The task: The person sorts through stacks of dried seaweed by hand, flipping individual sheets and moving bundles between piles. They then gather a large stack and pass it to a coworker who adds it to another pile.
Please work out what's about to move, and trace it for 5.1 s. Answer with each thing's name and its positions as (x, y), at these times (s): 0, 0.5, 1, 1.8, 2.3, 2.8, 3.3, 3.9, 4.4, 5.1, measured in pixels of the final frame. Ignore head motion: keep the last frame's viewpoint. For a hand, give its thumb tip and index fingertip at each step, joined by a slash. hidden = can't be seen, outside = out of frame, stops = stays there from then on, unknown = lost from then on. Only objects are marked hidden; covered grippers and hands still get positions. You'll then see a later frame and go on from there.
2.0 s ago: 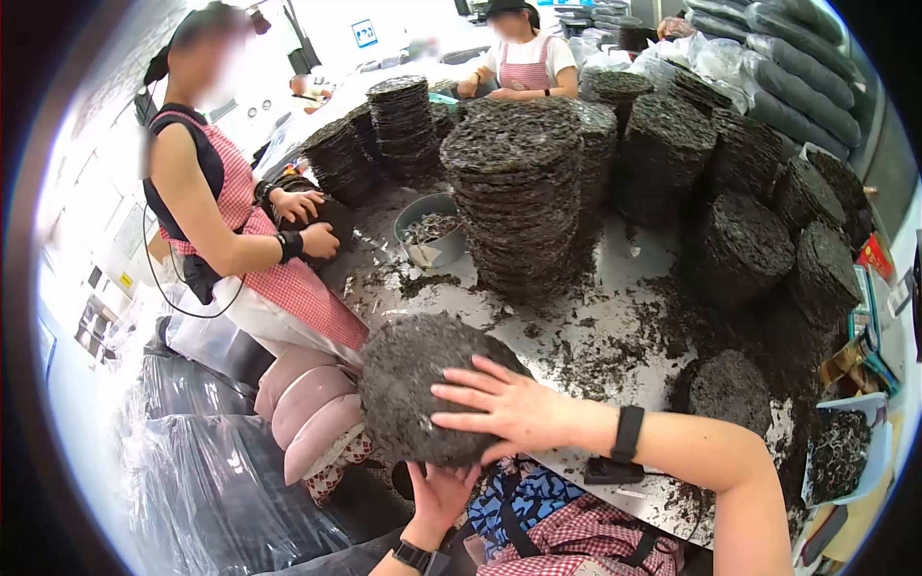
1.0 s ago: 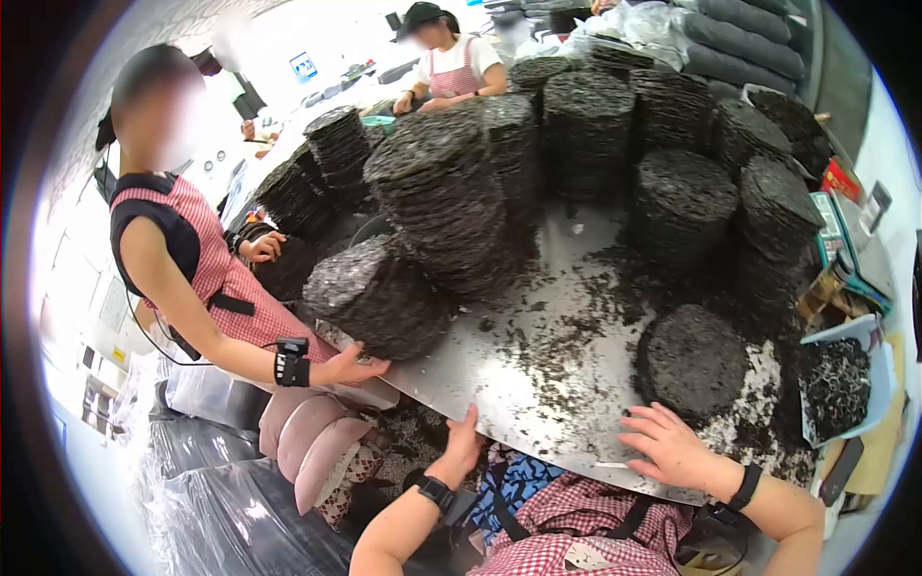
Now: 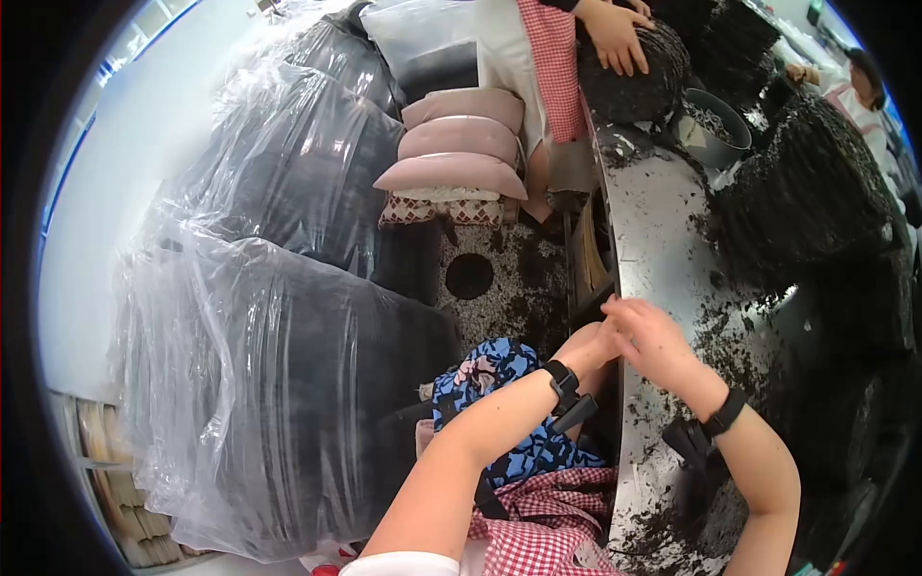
round dried seaweed sheet: (468, 275) (468, 275) (468, 275) hidden hidden hidden (468, 258) (609, 293) (743, 333) (743, 333)
left hand: (632, 329)/(638, 317) (638, 339)/(629, 304) (569, 280)/(575, 281) (474, 296)/(468, 294) (481, 291)/(477, 292) (481, 272)/(484, 276) (457, 259)/(459, 261) (549, 327)/(583, 335) (574, 334)/(604, 284) (655, 412)/(690, 409)
right hand: (616, 337)/(612, 310) (589, 261)/(586, 241) (578, 203)/(579, 186) (604, 209)/(604, 205) (598, 206)/(601, 203) (597, 210)/(600, 205) (581, 195)/(590, 176) (662, 352)/(639, 334) (715, 409)/(709, 397) (686, 551)/(732, 547)

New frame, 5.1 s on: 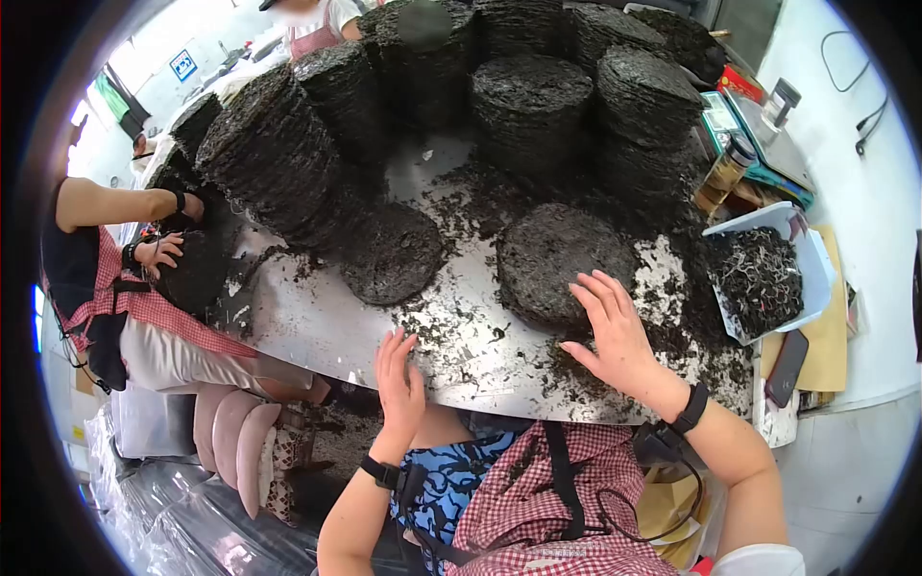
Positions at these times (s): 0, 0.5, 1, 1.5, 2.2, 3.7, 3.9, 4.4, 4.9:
short stack of round seaweed sheets: (565, 266) (565, 266) (565, 266) (565, 266) (565, 266) (472, 319) (474, 305) stops
round dried seaweed sheet: hidden hidden hidden hidden hidden (466, 263) (565, 219) (594, 259) hidden
left hand: (412, 372)/(413, 338) (443, 350)/(414, 316) (443, 349)/(417, 319) (441, 351)/(420, 322) (450, 351)/(440, 328) (419, 318)/(383, 289) (424, 327)/(394, 295) (393, 321)/(402, 301) (476, 355)/(468, 315)
right hand: (572, 344)/(578, 288) (567, 327)/(568, 284) (557, 332)/(557, 284) (555, 330)/(551, 280) (533, 337)/(530, 288) (503, 328)/(487, 291) (614, 261)/(618, 245) (501, 359)/(493, 307) (642, 304)/(672, 290)

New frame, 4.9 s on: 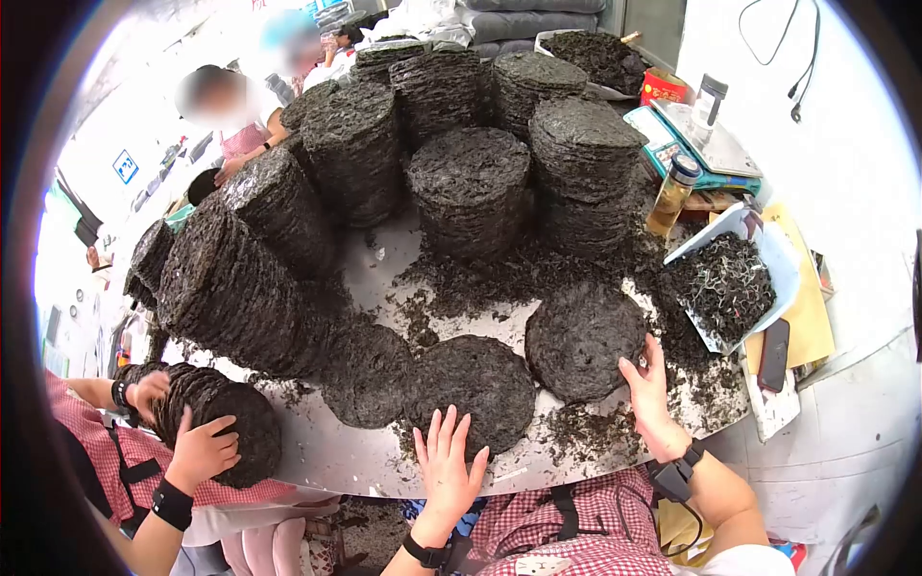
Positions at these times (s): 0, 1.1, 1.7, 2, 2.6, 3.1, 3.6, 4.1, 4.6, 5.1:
round dried seaweed sheet: hidden hidden (464, 375) (571, 322) (581, 325) (564, 346) stops
left hand: (485, 452)/(466, 420) (461, 454)/(412, 430) (455, 461)/(398, 433) (420, 514)/(415, 507) (432, 513)/(422, 500) (420, 521)/(416, 513) (478, 441)/(451, 405) (477, 442)/(449, 406) (469, 447)/(444, 412) (425, 461)/(400, 440)
right hand: (624, 360)/(648, 335) (504, 462)/(480, 421) (527, 410)/(500, 384) (618, 339)/(619, 314) (632, 339)/(629, 328) (590, 371)/(593, 334) (487, 470)/(468, 427) (516, 436)/(514, 422) (502, 467)/(475, 425) (495, 455)/(469, 424)

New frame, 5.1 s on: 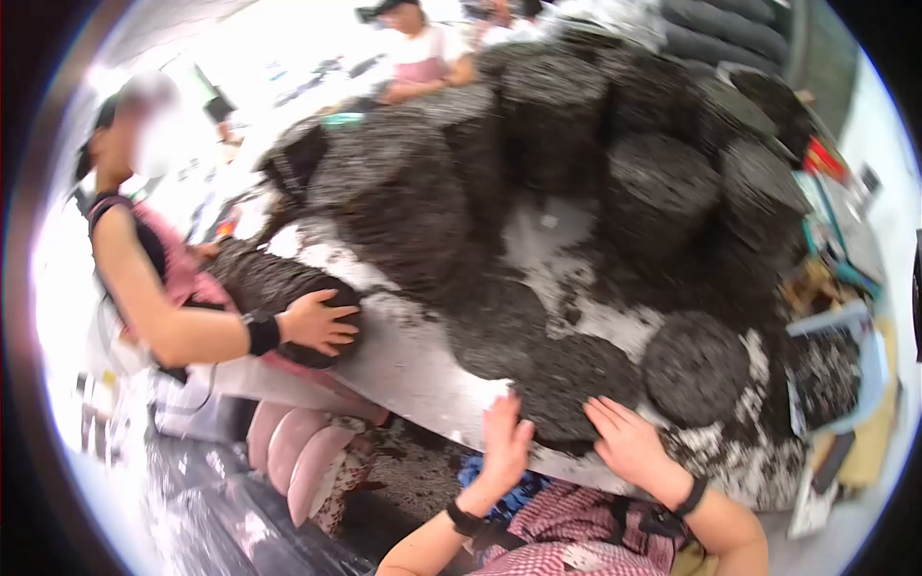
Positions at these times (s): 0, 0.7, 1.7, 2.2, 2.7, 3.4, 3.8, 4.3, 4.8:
short stack of round seaweed sheets: (576, 389) (576, 389) (565, 381) (581, 387) (558, 400) (579, 378) (583, 355) (713, 358) (717, 357)
left hand: (529, 426)/(515, 398) (529, 439)/(503, 400) (531, 421)/(529, 402) (571, 442)/(562, 406) (556, 457)/(553, 421) (577, 450)/(558, 392) (568, 411)/(545, 371) (654, 356)/(631, 327) (696, 353)/(660, 343)
right hand: (599, 444)/(592, 407) (658, 431)/(671, 394) (738, 386)/(763, 370) (579, 449)/(590, 403) (607, 442)/(604, 405) (605, 450)/(609, 417) (693, 400)/(686, 379) (765, 379)/(772, 367) (758, 367)/(757, 364)

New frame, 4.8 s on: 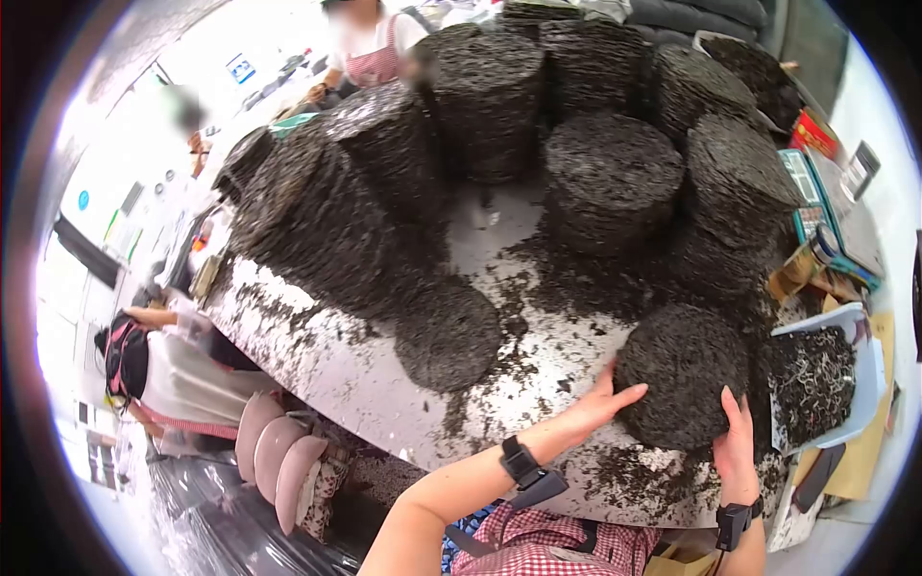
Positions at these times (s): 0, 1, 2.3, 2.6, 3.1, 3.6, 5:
short stack of round seaweed sheets: (680, 376) (607, 367) (581, 376) (481, 395) (385, 392) (388, 369) (388, 369)
left hand: (647, 379)/(613, 357) (558, 426)/(567, 407) (540, 384)/(518, 358) (424, 426)/(437, 407) (355, 430)/(368, 413) (357, 449)/(347, 435) (702, 184)/(680, 183)
right hand: (727, 390)/(730, 378) (695, 377)/(663, 364) (645, 379)/(631, 363) (595, 426)/(587, 397) (616, 432)/(618, 405) (579, 350)/(594, 332) (765, 266)/(802, 234)

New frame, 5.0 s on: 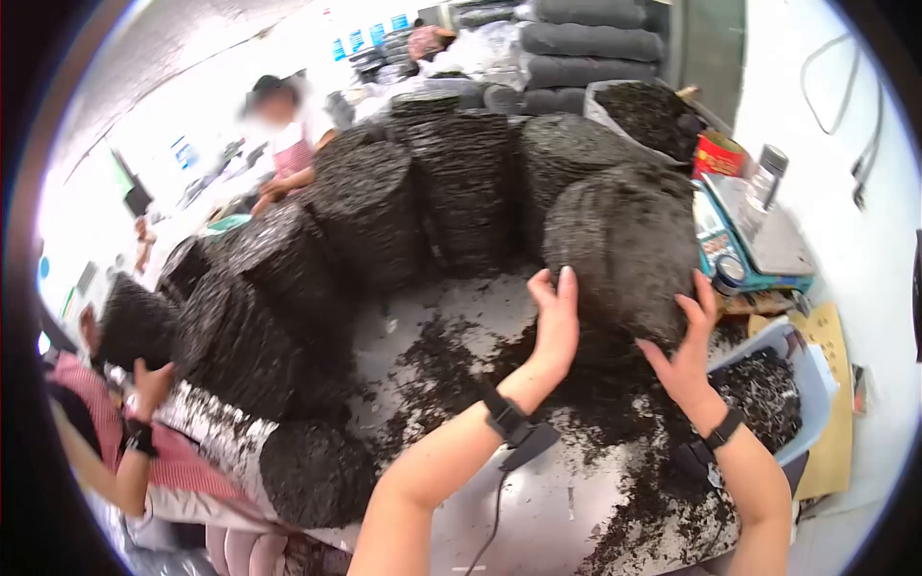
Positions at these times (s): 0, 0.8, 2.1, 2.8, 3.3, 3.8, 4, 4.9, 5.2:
tall stack of round seaweed sheets: (622, 248) (456, 508) (424, 502) stops
left hand: (556, 271)/(544, 270) (394, 517)/(427, 509) (390, 546)/(358, 510) (397, 548)/(369, 516) (400, 547)/(372, 517) (573, 555)/(578, 513) (568, 552)/(572, 510) (566, 553)/(577, 518) (470, 574)/(476, 552)
right hand: (640, 334)/(674, 292) outside/(472, 566) (449, 573)/(437, 544) (586, 488)/(597, 466) outside/(431, 548) (575, 461)/(575, 456) (575, 456)/(578, 453) (782, 412)/(782, 401) (627, 519)/(627, 496)

